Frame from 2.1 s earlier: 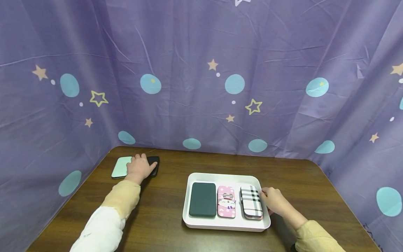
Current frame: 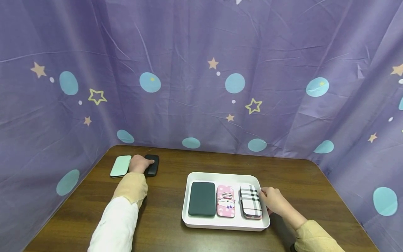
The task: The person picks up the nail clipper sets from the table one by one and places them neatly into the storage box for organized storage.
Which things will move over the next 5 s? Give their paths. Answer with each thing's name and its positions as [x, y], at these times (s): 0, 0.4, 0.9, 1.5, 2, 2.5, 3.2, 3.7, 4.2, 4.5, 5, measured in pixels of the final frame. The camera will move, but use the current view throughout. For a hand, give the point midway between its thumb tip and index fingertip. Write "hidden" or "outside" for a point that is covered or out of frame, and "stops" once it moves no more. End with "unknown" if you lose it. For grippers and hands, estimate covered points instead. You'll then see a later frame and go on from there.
black nail clipper case: [150, 165] [150, 165] [150, 165] [150, 165] [152, 161] [155, 159] [161, 156] [168, 155] [177, 155] [184, 157] [197, 165]
left hand: [142, 162] [141, 161] [139, 162] [139, 162] [142, 159] [146, 158] [153, 155] [159, 153] [168, 154] [176, 156] [189, 164]

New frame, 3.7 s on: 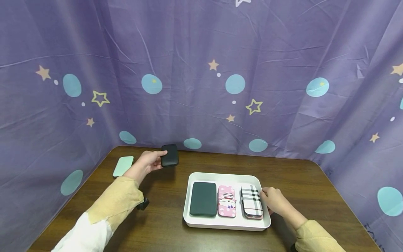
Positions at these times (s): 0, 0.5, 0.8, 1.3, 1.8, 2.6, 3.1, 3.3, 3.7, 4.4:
black nail clipper case: [169, 155] [178, 155] [185, 157] [198, 165] [209, 177] [224, 189] [228, 192] [229, 193] [228, 197] [228, 198]
left hand: [161, 153] [170, 154] [177, 156] [190, 164] [202, 174] [217, 185] [222, 189] [222, 192] [221, 195] [220, 194]

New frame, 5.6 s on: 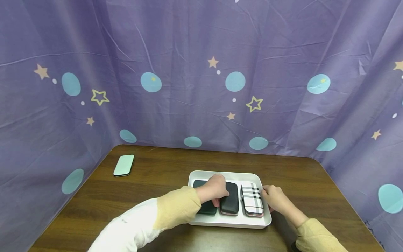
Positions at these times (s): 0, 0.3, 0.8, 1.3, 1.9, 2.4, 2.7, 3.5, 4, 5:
left hand: [220, 192] [220, 192] [217, 192] [219, 185] [214, 178] [200, 173] [192, 170] [166, 162] [150, 157] [122, 160]

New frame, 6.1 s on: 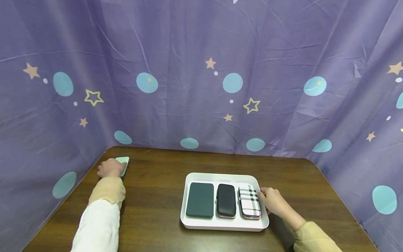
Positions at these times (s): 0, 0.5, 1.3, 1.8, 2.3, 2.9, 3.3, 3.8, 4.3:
mint green nail clipper case: [120, 167] [120, 167] [119, 167] [120, 167] [121, 169] [124, 167] [130, 163] [137, 161] [148, 160]
left hand: [113, 164] [113, 164] [110, 166] [106, 165] [105, 167] [110, 166] [119, 163] [128, 160] [140, 159]

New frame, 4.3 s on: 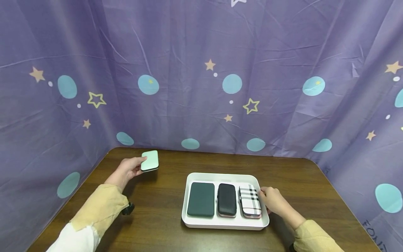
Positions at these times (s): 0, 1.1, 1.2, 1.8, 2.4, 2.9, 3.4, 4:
mint green nail clipper case: [150, 160] [167, 164] [169, 165] [179, 173] [190, 181] [198, 188] [203, 193] [203, 195]
left hand: [142, 159] [160, 161] [161, 162] [171, 169] [182, 176] [189, 182] [195, 187] [196, 189]

